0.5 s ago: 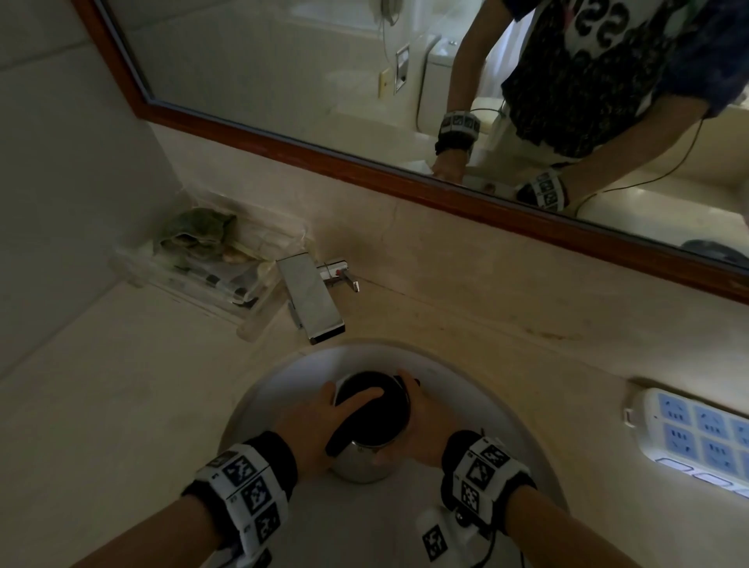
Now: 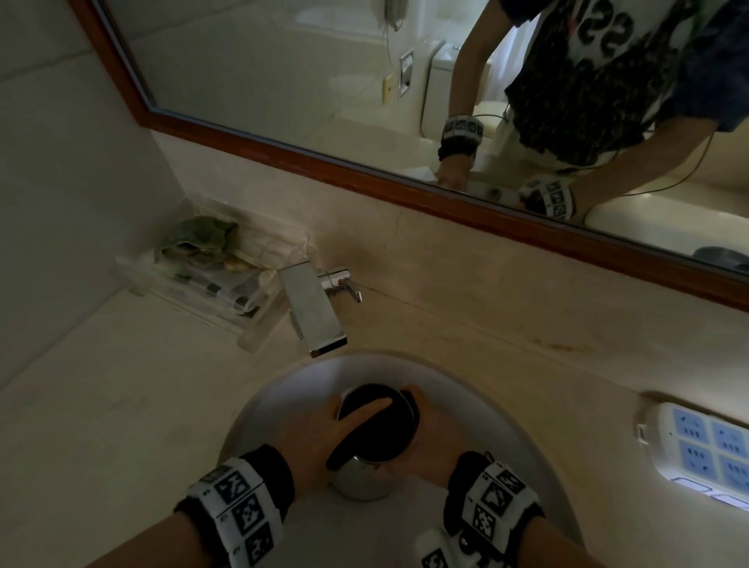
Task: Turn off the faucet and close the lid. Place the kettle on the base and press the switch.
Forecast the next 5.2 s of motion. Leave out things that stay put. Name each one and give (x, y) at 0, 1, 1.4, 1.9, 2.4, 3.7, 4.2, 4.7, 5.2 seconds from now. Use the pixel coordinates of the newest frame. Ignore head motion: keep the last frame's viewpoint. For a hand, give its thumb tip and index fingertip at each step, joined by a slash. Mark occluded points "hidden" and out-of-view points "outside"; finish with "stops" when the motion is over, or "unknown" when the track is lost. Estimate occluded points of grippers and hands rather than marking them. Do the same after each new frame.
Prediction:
steel electric kettle with black lid and handle: (372, 443) outside hidden outside outside outside outside outside outside
left hand: (353, 452)/(386, 394) outside unknown
right hand: (364, 463)/(400, 378) outside unknown

